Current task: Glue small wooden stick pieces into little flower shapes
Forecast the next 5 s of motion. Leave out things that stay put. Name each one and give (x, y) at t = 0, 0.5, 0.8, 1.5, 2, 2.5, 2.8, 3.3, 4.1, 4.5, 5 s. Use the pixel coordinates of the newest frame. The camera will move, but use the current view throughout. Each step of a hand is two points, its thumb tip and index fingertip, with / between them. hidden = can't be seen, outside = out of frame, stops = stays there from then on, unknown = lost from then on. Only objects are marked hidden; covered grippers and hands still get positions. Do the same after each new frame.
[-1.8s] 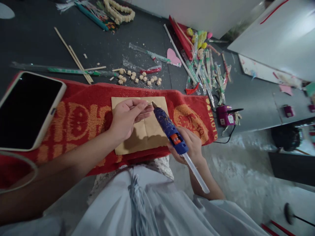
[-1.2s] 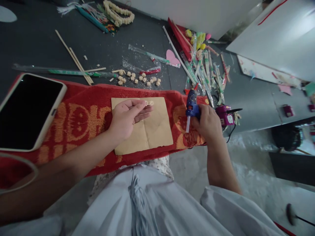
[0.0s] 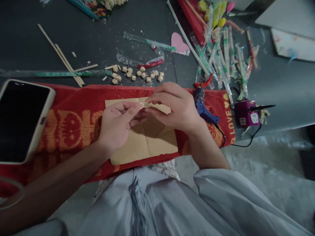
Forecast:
joined wooden flower cluster: (144, 105) (145, 105) (145, 104) (147, 108) (147, 109) (147, 109) (147, 109) (147, 104) (148, 109) (148, 102) (143, 97)
left hand: (143, 102)/(140, 109) (146, 104)/(140, 110) (146, 102)/(139, 105) (146, 114)/(146, 104) (142, 112)/(146, 108) (141, 112)/(151, 107) (141, 113)/(149, 107) (142, 108)/(143, 102) (144, 112)/(151, 106) (146, 106)/(145, 101) (144, 98)/(141, 105)
right hand: (148, 107)/(146, 105) (150, 108)/(146, 105) (150, 107)/(147, 103) (152, 111)/(147, 104) (153, 112)/(147, 104) (154, 111)/(149, 105) (153, 112)/(147, 104) (155, 108)/(149, 99) (154, 114)/(148, 105) (150, 116)/(151, 97) (150, 110)/(146, 94)

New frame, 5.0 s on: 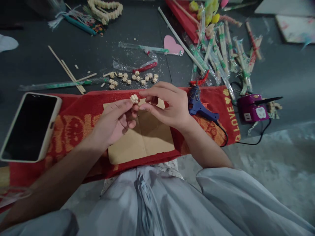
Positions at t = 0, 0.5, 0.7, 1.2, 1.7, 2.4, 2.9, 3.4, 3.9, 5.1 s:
joined wooden flower cluster: (135, 99) (136, 100) (137, 100) (133, 98) (138, 103) (138, 105) (140, 108) (139, 107) (137, 104) (138, 110)
left hand: (135, 100)/(133, 106) (138, 104)/(136, 107) (139, 104)/(136, 108) (137, 100)/(134, 106) (137, 105)/(135, 103) (135, 109)/(136, 105) (137, 112)/(139, 106) (137, 110)/(137, 106) (135, 107)/(133, 105) (135, 113)/(137, 111)
right hand: (139, 110)/(137, 97) (139, 104)/(138, 101) (140, 103)/(140, 103) (152, 95)/(150, 99) (143, 101)/(141, 101) (210, 62)/(203, 67) (149, 106)/(139, 104) (156, 89)/(154, 97) (162, 85)/(162, 87) (142, 112)/(140, 109)

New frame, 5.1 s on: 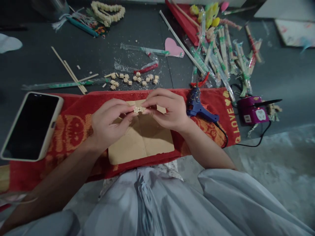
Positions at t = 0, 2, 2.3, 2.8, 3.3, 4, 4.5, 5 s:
joined wooden flower cluster: (139, 110) (144, 104) (141, 115) (138, 119) stops
left hand: (136, 113)/(138, 111) (138, 114)/(129, 114) (131, 117)/(132, 111) (139, 121)/(135, 122) (139, 122)/(137, 119) (137, 118)/(134, 118) stops
right hand: (143, 112)/(141, 109) (147, 106)/(147, 106) (145, 113)/(144, 114) (144, 117)/(142, 118) (145, 115)/(145, 119) stops

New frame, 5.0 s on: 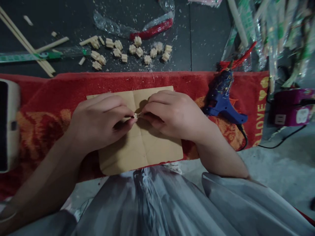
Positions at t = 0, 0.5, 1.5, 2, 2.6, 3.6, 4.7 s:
small wooden flower piece: (97, 66) (97, 66) (97, 66) (92, 65) (95, 81) (123, 117) (125, 118)
left hand: (136, 118)/(130, 117) (134, 117)/(129, 115) (104, 91)/(106, 91) (95, 69)/(93, 64) (94, 84)/(96, 73) (121, 117)/(118, 118) (123, 119)/(127, 117)
right hand: (147, 113)/(146, 117) (145, 115)/(145, 116) (142, 116)/(141, 113) (144, 116)/(142, 116) stops

